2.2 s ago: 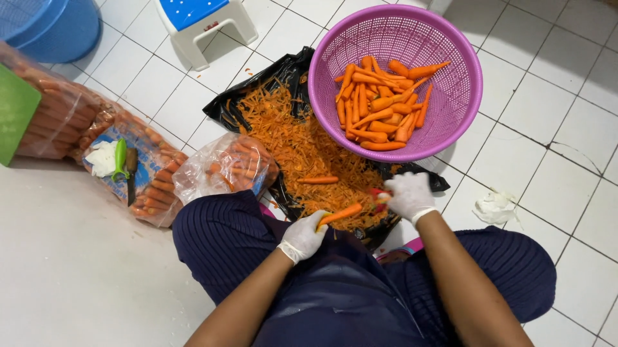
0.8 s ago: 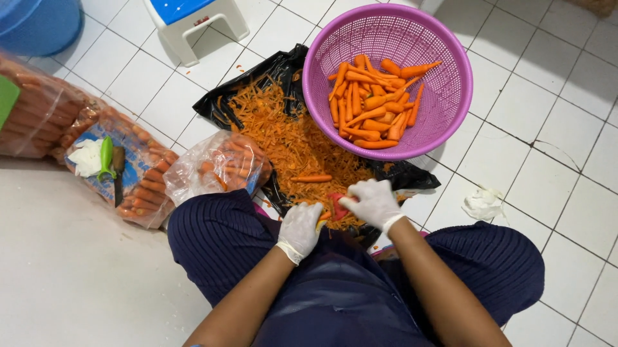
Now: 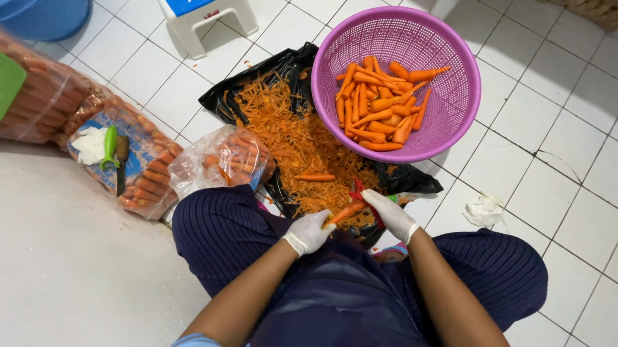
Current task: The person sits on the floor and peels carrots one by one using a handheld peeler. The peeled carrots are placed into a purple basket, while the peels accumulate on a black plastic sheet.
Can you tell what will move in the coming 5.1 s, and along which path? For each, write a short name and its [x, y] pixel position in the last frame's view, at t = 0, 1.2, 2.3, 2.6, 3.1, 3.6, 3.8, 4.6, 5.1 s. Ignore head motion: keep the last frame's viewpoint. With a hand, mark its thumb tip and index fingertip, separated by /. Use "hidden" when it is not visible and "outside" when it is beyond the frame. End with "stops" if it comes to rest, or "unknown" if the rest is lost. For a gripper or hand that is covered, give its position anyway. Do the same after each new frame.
red peeler: [361, 194] [374, 198] [383, 193] [351, 204] [363, 195] [371, 184] [359, 201] [344, 198] [366, 189]
long tapered carrot: [344, 214] [339, 210] [333, 207] [330, 211] [336, 212] [332, 207] stops
left hand: [335, 226]/[330, 222] [330, 223]/[330, 216] [324, 218]/[319, 212] [327, 219]/[324, 215] [337, 220]/[335, 216] [339, 213]/[333, 211] [340, 214]/[334, 208] [333, 221]/[334, 204] [331, 216]/[333, 209]
right hand: [351, 187]/[353, 188] [377, 196]/[386, 192] [387, 192]/[395, 191] [355, 203]/[362, 199] [363, 191]/[357, 187] [377, 180]/[378, 188] [360, 194]/[368, 198] [345, 194]/[355, 193] [368, 185]/[378, 186]

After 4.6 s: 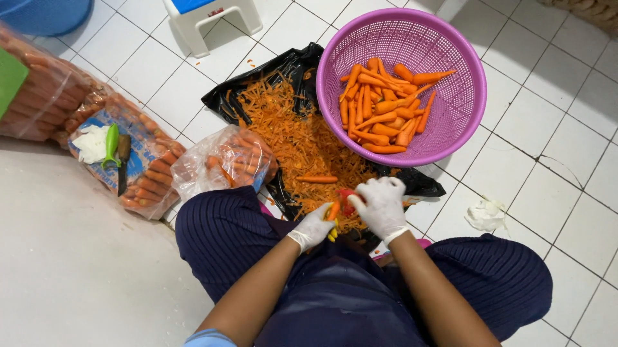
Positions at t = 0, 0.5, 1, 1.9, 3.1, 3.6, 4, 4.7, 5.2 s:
red peeler: [348, 200] [370, 192] [363, 198] [355, 204] [366, 201] [369, 199] [349, 200] [370, 204] [374, 209]
left hand: [336, 223]/[337, 207] [333, 218]/[335, 211] [335, 219]/[335, 207] [337, 219]/[334, 209] [331, 217]/[327, 208] [329, 216]/[325, 208] [338, 215]/[334, 205] [336, 214]/[330, 209] [340, 211]/[330, 206]
right hand: [348, 197]/[359, 196] [372, 188]/[381, 189] [364, 191]/[373, 197] [356, 198]/[366, 201] [369, 196]/[379, 195] [369, 193]/[381, 195] [353, 194]/[358, 202] [370, 197]/[382, 203] [374, 202]/[385, 212]

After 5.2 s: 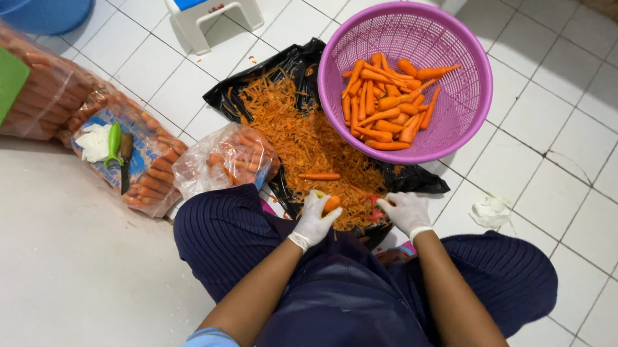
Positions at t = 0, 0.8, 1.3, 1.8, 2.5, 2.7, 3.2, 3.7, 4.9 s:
red peeler: [377, 207] [348, 204] [375, 197] [399, 186] [391, 190] [344, 209] [367, 196] [396, 189] [396, 200]
long tapered carrot: [329, 204] [319, 203] [340, 199] [342, 204] [343, 206] [331, 217] [341, 207] stops
left hand: [342, 210]/[332, 204] [332, 201]/[327, 201] [331, 209]/[328, 204] [332, 216]/[332, 206] [330, 219]/[325, 212] [332, 223]/[326, 213] [333, 218]/[327, 212] [333, 221]/[327, 212] [329, 217]/[321, 205]
right hand: [377, 200]/[388, 210] [350, 199]/[359, 200] [378, 192]/[387, 196] [402, 182]/[411, 185] [392, 184]/[402, 189] [345, 203]/[356, 202] [368, 191]/[380, 194] [400, 183]/[409, 190] [397, 193]/[407, 202]

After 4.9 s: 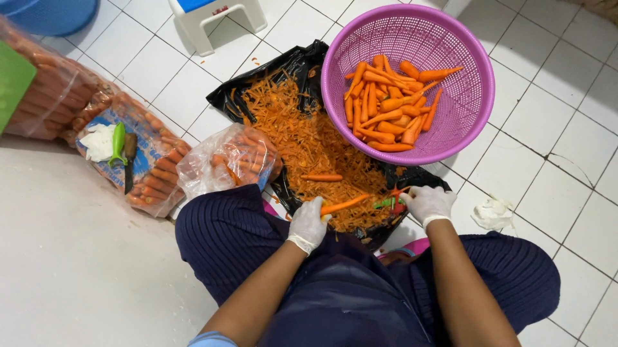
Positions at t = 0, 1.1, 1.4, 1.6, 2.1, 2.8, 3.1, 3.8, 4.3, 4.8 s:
red peeler: [398, 200] [407, 210] [399, 203] [399, 199] [397, 202] [397, 205] [395, 179] [404, 188] [395, 192] [390, 192]
long tapered carrot: [342, 205] [349, 173] [364, 157] [386, 98] [404, 94] stops
slim blunt carrot: [323, 177] [323, 177] [323, 177] [329, 173] [344, 162] [344, 161] [357, 170] [367, 201] [361, 205] [357, 203]
left hand: [330, 218]/[322, 205] [345, 173]/[352, 180] [363, 157]/[372, 153] [361, 116]/[364, 101] [335, 172]/[334, 164] [337, 173]/[334, 177] [352, 191]/[344, 180] [358, 212]/[354, 202] [348, 220]/[346, 204] [343, 218]/[338, 206]
right hand: [398, 193]/[409, 202] [409, 199]/[412, 206] [401, 193]/[411, 202] [401, 188]/[409, 196] [401, 192]/[412, 200] [399, 194]/[412, 202] [396, 172]/[408, 174] [408, 182]/[419, 181] [396, 184]/[405, 182] [392, 186]/[401, 185]

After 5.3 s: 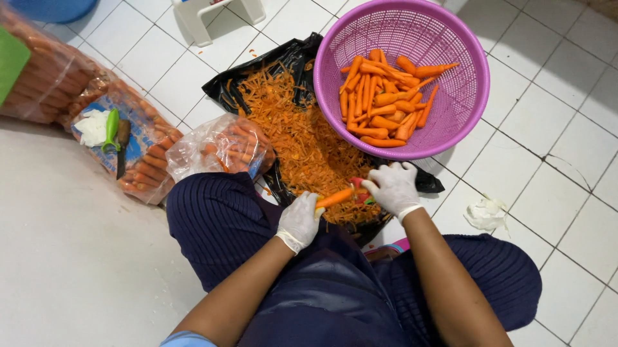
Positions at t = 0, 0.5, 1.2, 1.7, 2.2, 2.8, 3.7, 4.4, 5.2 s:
red peeler: [360, 189] [360, 192] [332, 202] [339, 196] [340, 193] [361, 180] [356, 181] [362, 181] [368, 182]
slim blunt carrot: [334, 199] [332, 201] [319, 205] [322, 203] [322, 201] [318, 191] [328, 192] [327, 190] [322, 191]
left hand: [325, 210]/[318, 202] [322, 212]/[316, 204] [325, 213]/[323, 202] [319, 213]/[319, 201] [317, 210]/[315, 198] [308, 205]/[309, 195] [316, 201]/[321, 196] [313, 206]/[314, 192] [312, 203]/[309, 191]
right hand: [362, 182]/[373, 184] [363, 184]/[372, 186] [336, 198]/[348, 194] [340, 194]/[357, 190] [343, 191]/[356, 187] [364, 180]/[378, 179] [360, 184]/[375, 179] [367, 180]/[382, 181] [367, 181]/[386, 182]

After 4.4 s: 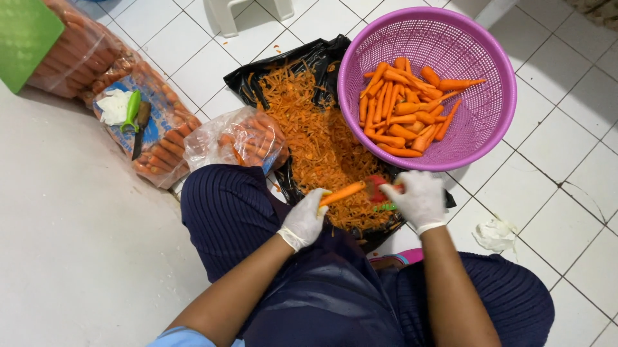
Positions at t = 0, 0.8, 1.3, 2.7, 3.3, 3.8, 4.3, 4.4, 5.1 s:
red peeler: [379, 188] [384, 190] [366, 196] [353, 196] [370, 186] [349, 199] [368, 186] [371, 184] [351, 196]
slim blunt carrot: [342, 194] [337, 193] [338, 196] [329, 200] [328, 192] [327, 204] [335, 196] [333, 196] [328, 202]
right hand: [384, 188]/[399, 191] [384, 188]/[402, 192] [367, 190]/[383, 195] [356, 193]/[367, 194] [374, 187]/[385, 189] [355, 198]/[367, 197] [374, 186]/[381, 189] [375, 185]/[374, 192] [358, 196]/[366, 203]

